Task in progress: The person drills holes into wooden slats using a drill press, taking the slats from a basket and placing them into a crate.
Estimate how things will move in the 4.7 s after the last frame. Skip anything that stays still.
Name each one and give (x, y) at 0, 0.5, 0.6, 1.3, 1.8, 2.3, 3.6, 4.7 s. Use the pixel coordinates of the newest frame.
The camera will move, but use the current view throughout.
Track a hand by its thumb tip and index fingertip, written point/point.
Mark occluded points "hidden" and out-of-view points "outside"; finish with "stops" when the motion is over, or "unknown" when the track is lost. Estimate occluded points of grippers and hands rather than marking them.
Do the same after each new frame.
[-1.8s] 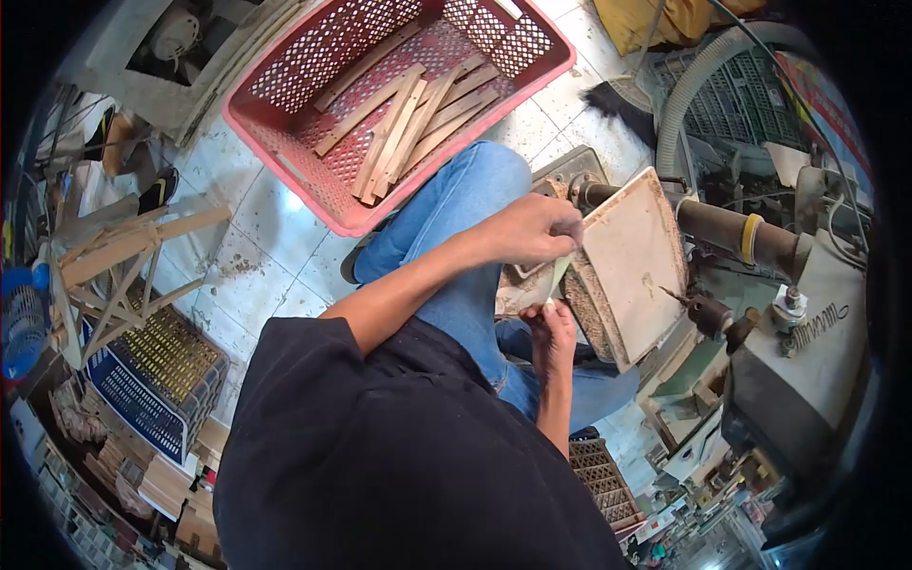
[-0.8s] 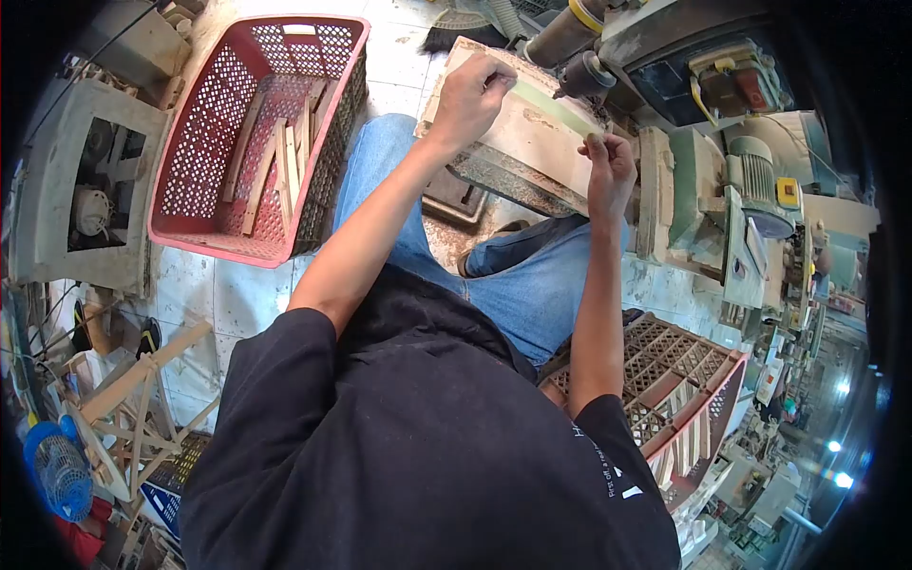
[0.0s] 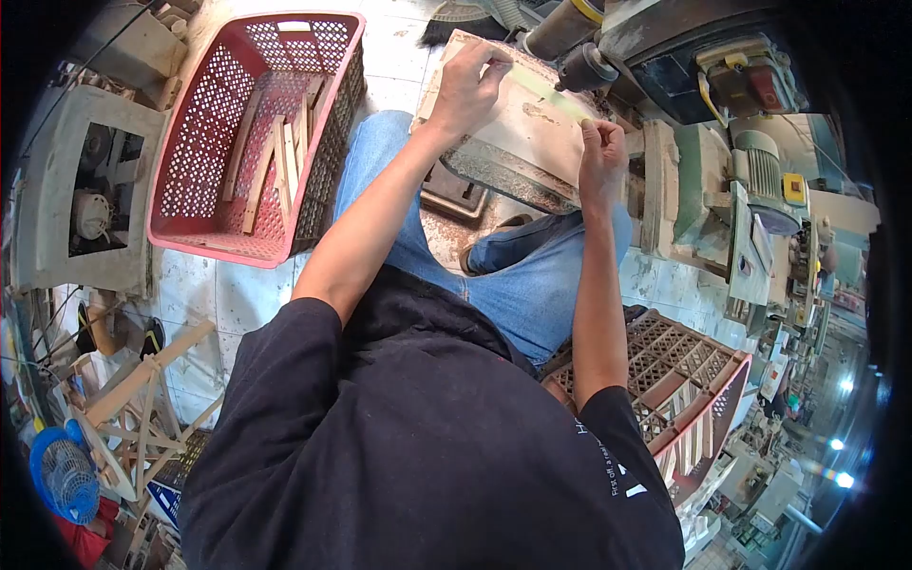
left hand: (505, 65)/(507, 60) (506, 62)/(509, 56) (507, 61)/(510, 55) (536, 52)/(537, 50) (556, 55)/(559, 53) (560, 61)/(564, 58) (560, 66)/(565, 53) (668, 23)/outside
right hand: (586, 122)/(588, 127) (589, 116)/(591, 123) (590, 115)/(591, 121) (587, 93)/(589, 97) (581, 84)/(576, 80) (566, 85)/(569, 68) (595, 129)/(589, 131) (582, 142)/(576, 140)

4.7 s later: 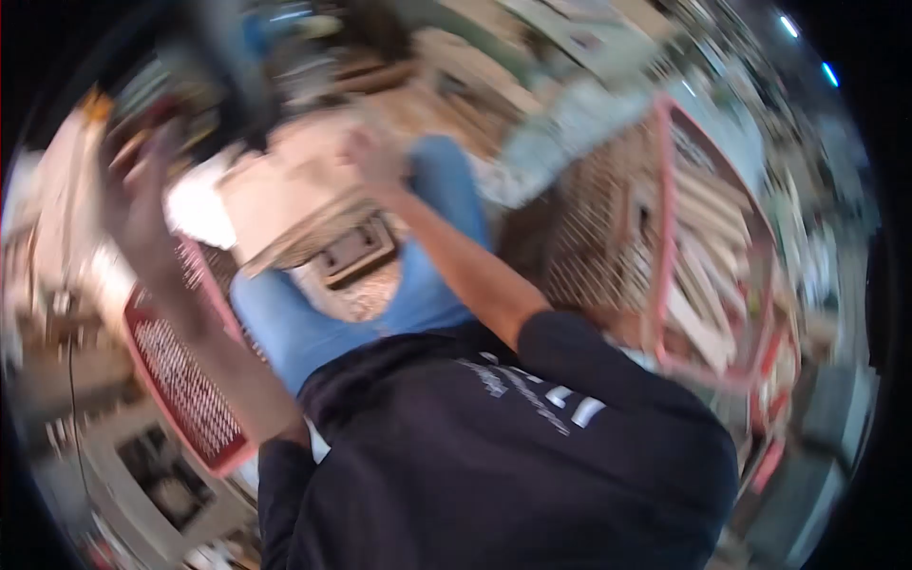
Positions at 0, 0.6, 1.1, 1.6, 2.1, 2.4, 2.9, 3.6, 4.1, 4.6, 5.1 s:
curved wooden slat: hidden (724, 284) (724, 284) (707, 283) (810, 190) (507, 98) (283, 367) (272, 412) (263, 418) (251, 407) (226, 262)
left hand: (160, 132)/(144, 112) (152, 136)/(128, 125) (164, 200)/(163, 178) (182, 248)/(187, 229) (199, 276)/(197, 255) (213, 310)/(205, 279) (254, 396)/(273, 340) (290, 416)/(292, 384) (295, 411)/(295, 376) (289, 391)/(271, 368) (258, 245)/(249, 225)
right hand: (345, 145)/(342, 148) (391, 189)/(387, 197) (573, 294)/(570, 279) (693, 270)/(695, 255) unknown

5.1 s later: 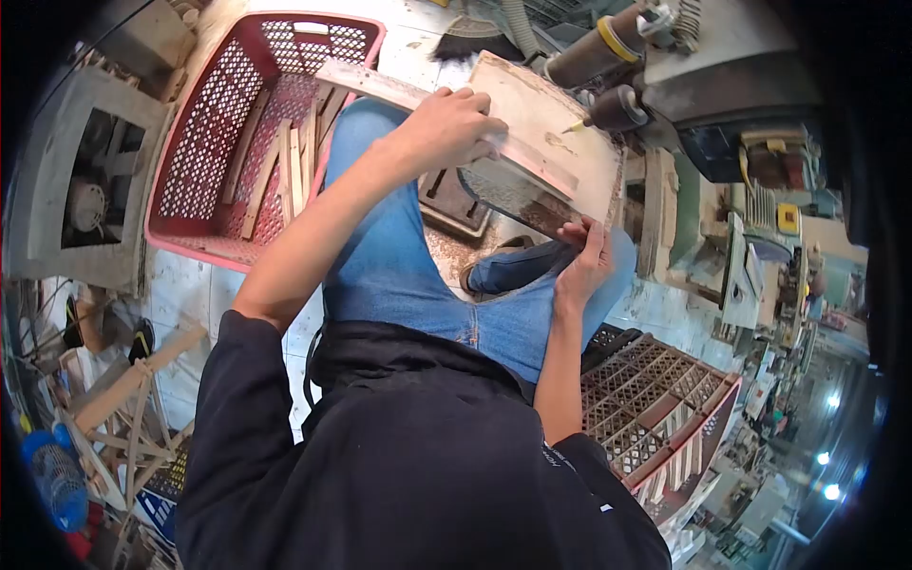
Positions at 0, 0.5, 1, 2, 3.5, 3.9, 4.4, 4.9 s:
curved wooden slat: (453, 121) (481, 110) (483, 107) (489, 100) (484, 101) stops
drill press feed lever with black grip: hidden hidden hidden hidden (836, 255) (819, 276) (814, 279) (797, 285)
left hand: (485, 147)/(502, 127) (505, 131)/(517, 119) (521, 131)/(522, 116) (544, 141)/(545, 119) stops
right hand: (598, 224)/(581, 217) (584, 181)/(590, 161) (580, 176)/(587, 166) (580, 161)/(587, 148) (868, 278)/(861, 242) (849, 303)/(843, 273) (843, 292)/(840, 260) (826, 305)/(828, 270)

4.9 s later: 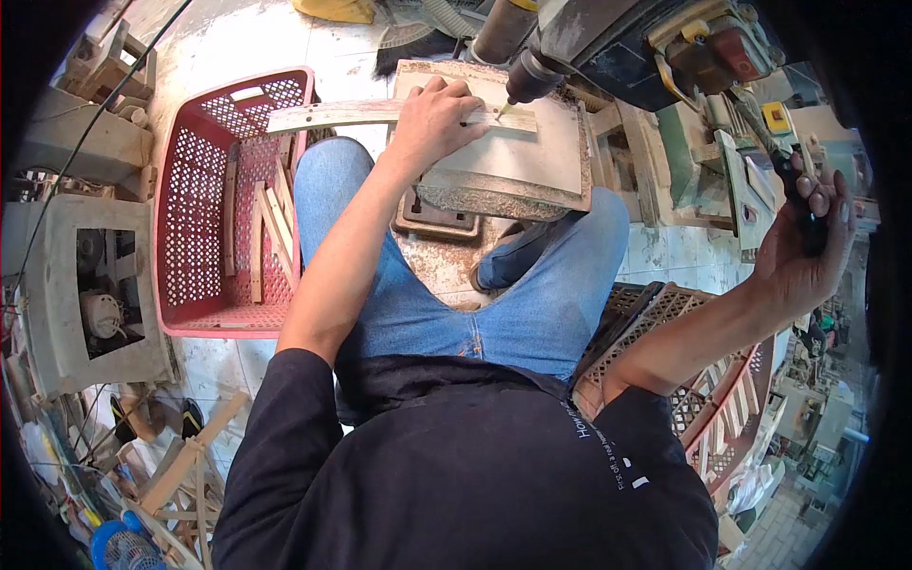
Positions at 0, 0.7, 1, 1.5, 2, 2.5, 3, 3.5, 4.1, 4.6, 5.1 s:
curved wooden slat: (402, 113) (402, 112) (402, 113) (401, 113) (403, 114) (401, 112) (401, 112) (402, 111) (402, 112) (409, 136) (425, 149)
drill press feed lever with black grip: (801, 197) (793, 206) (779, 218) (685, 204) (622, 161) (615, 140) (610, 125) (606, 99) (827, 186) hidden hidden
left hand: (483, 129)/(477, 103) (482, 128)/(477, 104) (480, 129)/(477, 104) (480, 128)/(475, 105) (482, 127)/(476, 106) (481, 127)/(476, 105) (479, 126)/(475, 105) (481, 128)/(475, 107) (481, 128)/(475, 105) (476, 164)/(477, 139) (484, 181)/(490, 150)
right hand: (840, 212)/(831, 168) (832, 220)/(824, 175) (824, 233)/(817, 186) (684, 207)/(693, 175) (607, 154)/(607, 161) (594, 131)/(597, 136) (585, 115)/(596, 115) (584, 90)/(601, 90) (819, 349)/(818, 236) (646, 177)/(630, 154) (544, 190)/(542, 173)

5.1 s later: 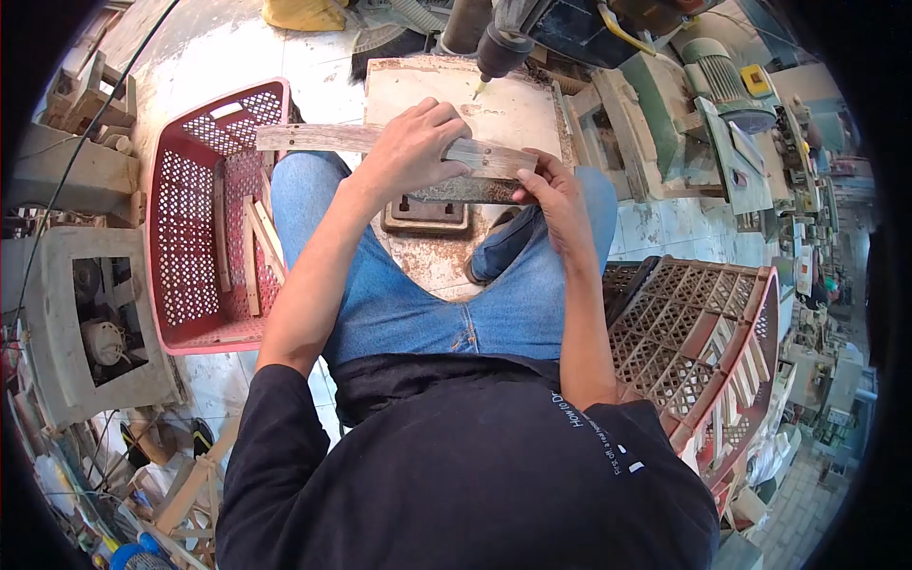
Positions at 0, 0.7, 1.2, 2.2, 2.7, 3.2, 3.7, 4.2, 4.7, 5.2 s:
curved wooden slat: (399, 142) (414, 136) (410, 139) (244, 150) (332, 152) (370, 128) (389, 129) (379, 116) stops
left hand: (461, 167)/(463, 136) (462, 162)/(464, 131) (462, 164)/(466, 135) (174, 154)/(188, 127) (278, 141)/(300, 133) (374, 173)/(380, 181) (442, 146)/(442, 119) (443, 125)/(444, 101) (451, 123)/(446, 100) (452, 119)/(444, 96)
right hand: (523, 170)/(520, 154) (526, 167)/(523, 152) (526, 166)/(519, 153) (467, 165)/(448, 147) (481, 161)/(471, 168) (520, 135)/(505, 145) (524, 134)/(509, 142) (555, 138)/(542, 132) (614, 125)/(600, 115) (728, 89)/(713, 68)

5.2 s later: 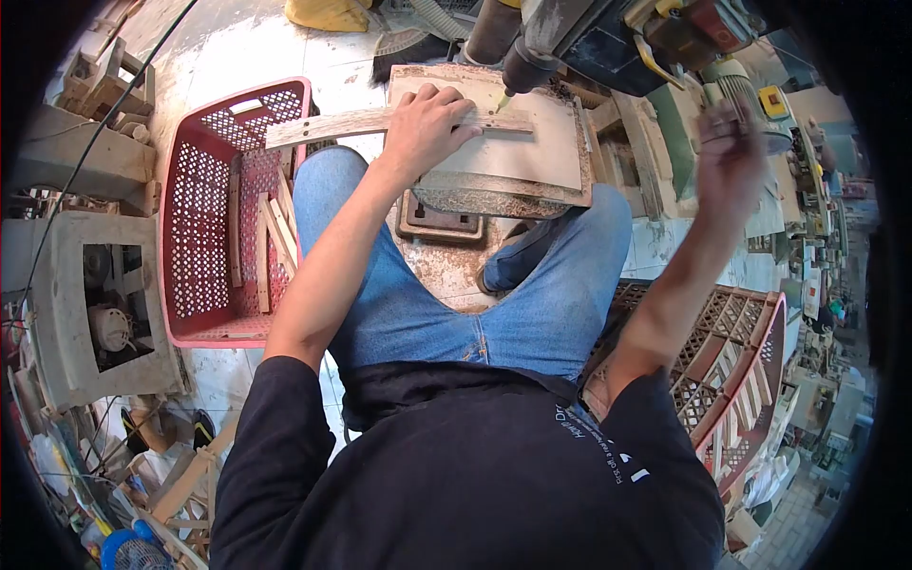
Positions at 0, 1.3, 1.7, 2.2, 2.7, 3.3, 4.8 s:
drill press feed lever with black grip: hidden (830, 132) (822, 163) (811, 176) (795, 190) (772, 202) (606, 129)

